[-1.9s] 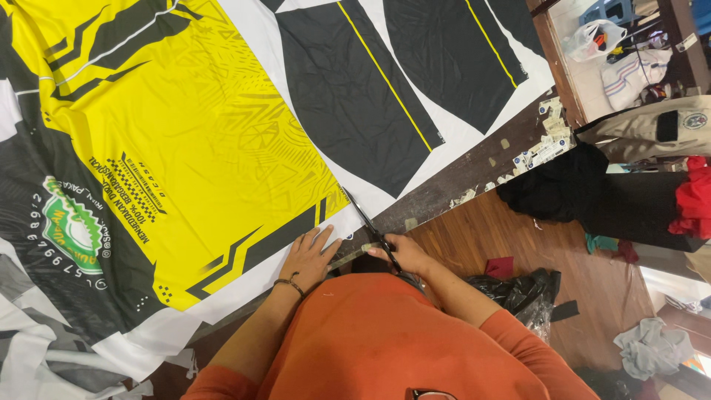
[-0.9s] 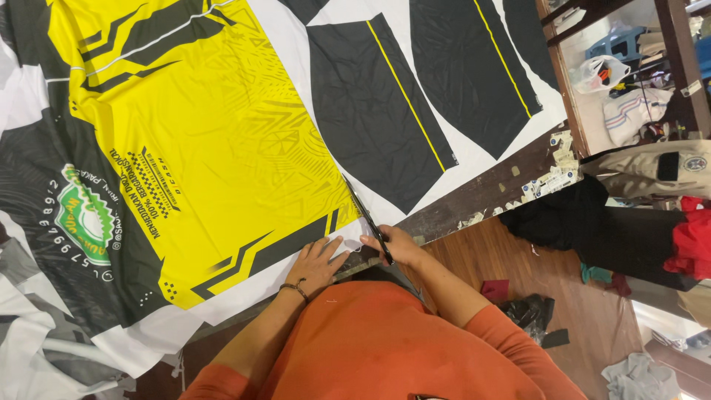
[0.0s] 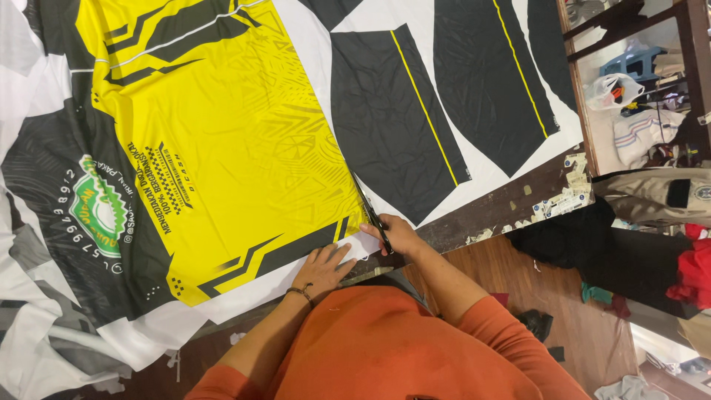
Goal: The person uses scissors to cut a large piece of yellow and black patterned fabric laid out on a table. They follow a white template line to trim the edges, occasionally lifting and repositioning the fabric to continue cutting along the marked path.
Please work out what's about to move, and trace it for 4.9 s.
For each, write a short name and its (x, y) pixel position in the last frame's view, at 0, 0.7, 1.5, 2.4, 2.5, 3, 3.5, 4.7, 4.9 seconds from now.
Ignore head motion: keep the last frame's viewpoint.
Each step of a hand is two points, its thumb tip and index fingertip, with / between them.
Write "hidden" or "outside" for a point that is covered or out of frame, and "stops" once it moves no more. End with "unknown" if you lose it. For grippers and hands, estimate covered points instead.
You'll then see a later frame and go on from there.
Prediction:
black scissors: (374, 219) (367, 204) (355, 182) (446, 158) (466, 147) (473, 235) (378, 240) (359, 221) (357, 213)
yellow, black and white printed fabric sheet: (278, 144) (276, 139) (272, 128) (282, 107) (284, 105) (294, 138) (295, 144) (289, 137) (291, 137)
left hand: (340, 292)/(355, 266) (347, 279)/(355, 267) (347, 283)/(355, 267) (262, 228)/(239, 194) (252, 238)/(222, 198) (259, 303)/(231, 260) (278, 265)/(261, 221) stops
right hand: (361, 234)/(376, 242) (354, 219)/(370, 229) (342, 194)/(358, 207) (433, 177)/(448, 172) (459, 173)/(474, 162) (474, 264)/(481, 252) (363, 261)/(376, 269) (345, 237)/(361, 248) (343, 232)/(358, 242)

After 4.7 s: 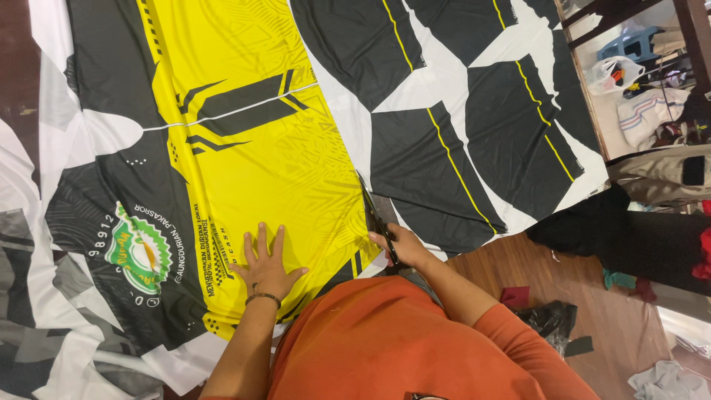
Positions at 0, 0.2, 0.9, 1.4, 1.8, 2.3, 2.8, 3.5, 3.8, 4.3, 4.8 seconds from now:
black scissors: (380, 224) (377, 218) (373, 204) (364, 189) (359, 175) (355, 164) (353, 159) (448, 143) (442, 174) (426, 261) (360, 260)
yellow, black and white printed fabric sheet: (306, 150) (307, 149) (305, 147) (303, 145) (304, 141) (303, 137) (303, 135) (304, 121) (303, 133) (306, 158) (305, 164)
left hand: (304, 274)/(283, 234) (303, 274)/(283, 234) (304, 274)/(284, 233) (304, 274)/(282, 233) (304, 274)/(283, 233) (304, 274)/(283, 233) (305, 274)/(283, 233) (242, 222)/(212, 191) (218, 246)/(172, 214) (212, 308)/(174, 275) (298, 249)/(287, 203)
right hand: (368, 242)/(384, 251) (366, 236)/(381, 245) (362, 223)/(377, 232) (352, 204)/(367, 216) (349, 192)/(364, 204) (344, 179)/(358, 191) (340, 169)/(355, 183) (441, 167)/(455, 163) (437, 202)/(448, 196) (416, 283)/(433, 283) (355, 275)/(367, 285)

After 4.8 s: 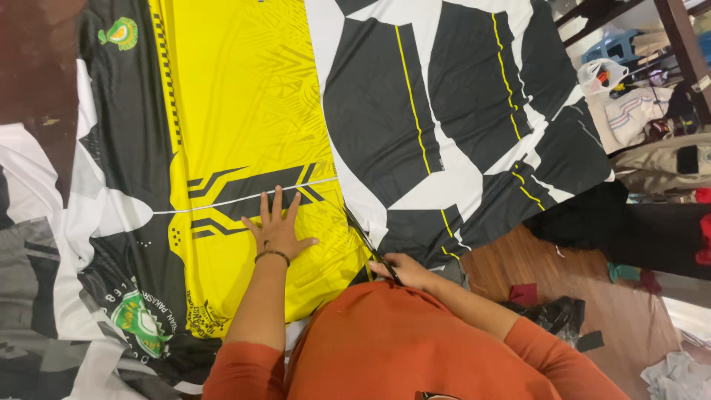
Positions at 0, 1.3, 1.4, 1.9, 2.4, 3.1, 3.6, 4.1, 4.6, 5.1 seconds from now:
black scissors: (374, 253) (347, 224) (347, 219) (343, 210) (339, 199) (338, 183) (336, 176) (332, 165) (331, 159) (330, 150)
yellow, black and white printed fabric sheet: (317, 161) (304, 158) (304, 157) (302, 155) (298, 149) (289, 138) (284, 137) (284, 132) stops
left hand: (313, 245)/(301, 200) (311, 245)/(297, 198) (311, 245)/(297, 198) (309, 243)/(294, 196) (296, 193)/(272, 169) (271, 169)/(244, 136) stops
right hand: (371, 267)/(382, 278) (334, 233)/(347, 248) (333, 229)/(347, 244) (327, 217)/(342, 234) (323, 207)/(339, 223) (323, 195)/(339, 213) (321, 185)/(336, 202) (316, 172)/(330, 190) (315, 166)/(329, 184) (314, 159)/(329, 178)

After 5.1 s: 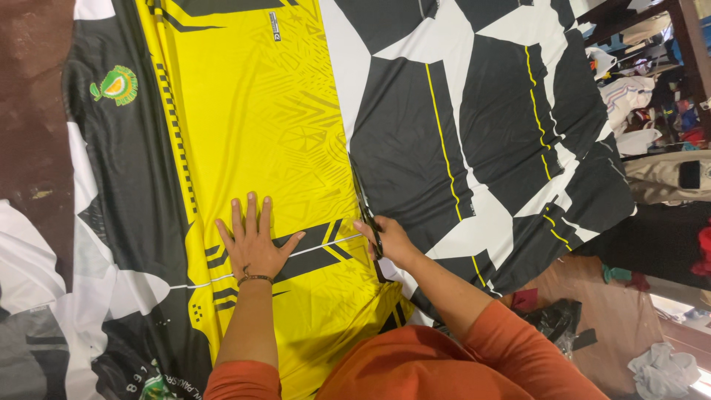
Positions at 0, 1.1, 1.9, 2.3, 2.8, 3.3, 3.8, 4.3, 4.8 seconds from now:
black scissors: (369, 218) (515, 294) (423, 296) (423, 298) (419, 292) (418, 285) (417, 275) (415, 263) (411, 247)
yellow, black and white printed fabric sheet: (317, 194) (366, 217) (359, 214) (356, 214) (356, 212) (357, 210) (355, 208) (356, 207) (357, 203)
left hand: (303, 240)/(271, 204) (346, 323)/(321, 295) (343, 322)/(321, 274) stops
right hand: (353, 231)/(368, 246) (499, 306)/(518, 303) (410, 311)/(418, 319) (405, 316)/(415, 326) (406, 313)/(417, 321) (403, 300)/(414, 311) (402, 289)/(413, 301) (401, 275)/(409, 287) (397, 260)/(406, 272)

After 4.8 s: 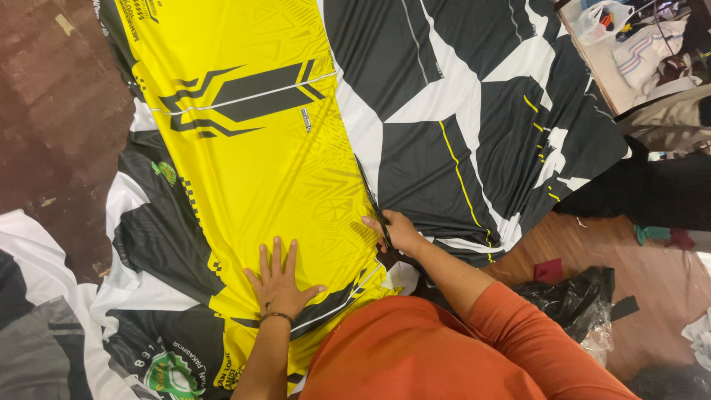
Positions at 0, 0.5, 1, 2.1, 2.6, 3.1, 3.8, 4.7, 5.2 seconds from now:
black scissors: (377, 211) (375, 201) (390, 199) (477, 223) (483, 244) (442, 268) (424, 263) (413, 241) (407, 227)
yellow, black and white printed fabric sheet: (325, 178) (327, 175) (331, 162) (347, 170) (362, 166) (359, 173) (358, 171) stops
left hand: (324, 292)/(297, 248) (324, 291)/(297, 247) (300, 264)/(277, 241) (260, 298)/(240, 281) (278, 269)/(250, 246) (380, 293)/(375, 263) stops
right hand: (362, 224)/(376, 237) (360, 212)/(374, 227) (390, 225)/(407, 227) (467, 246)/(483, 238) (469, 259)/(486, 248) (436, 284)/(449, 296) (415, 280)/(428, 289) (399, 256)/(416, 266) (394, 240)/(407, 250)

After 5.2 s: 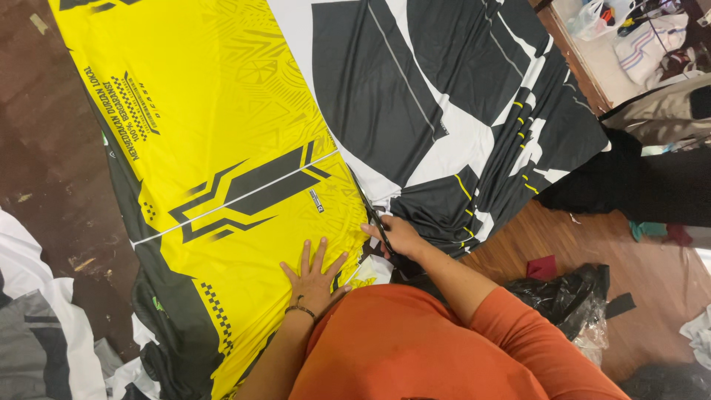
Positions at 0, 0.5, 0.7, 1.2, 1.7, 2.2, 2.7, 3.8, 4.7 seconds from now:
black scissors: (375, 220) (371, 210) (368, 203) (361, 191) (356, 181) (351, 173) (345, 165) (433, 144) (470, 202)
yellow, black and white printed fabric sheet: (325, 161) (325, 159) (325, 158) (324, 159) (324, 157) (323, 158) (322, 158) (312, 138) (330, 166)
left hand: (350, 290)/(347, 259) (349, 291)/(347, 259) (344, 288)/(348, 258) (339, 287)/(349, 258) (339, 287)/(349, 257) (340, 293)/(347, 257) (332, 293)/(346, 257) (229, 254)/(189, 229) (166, 226)/(159, 234)
right hand: (361, 233)/(376, 243) (356, 223)/(372, 233) (353, 216)/(371, 228) (346, 203)/(363, 215) (342, 192)/(360, 203) (335, 184)/(351, 195) (329, 174)/(344, 185) (432, 165)/(443, 157) (460, 221)/(470, 213)

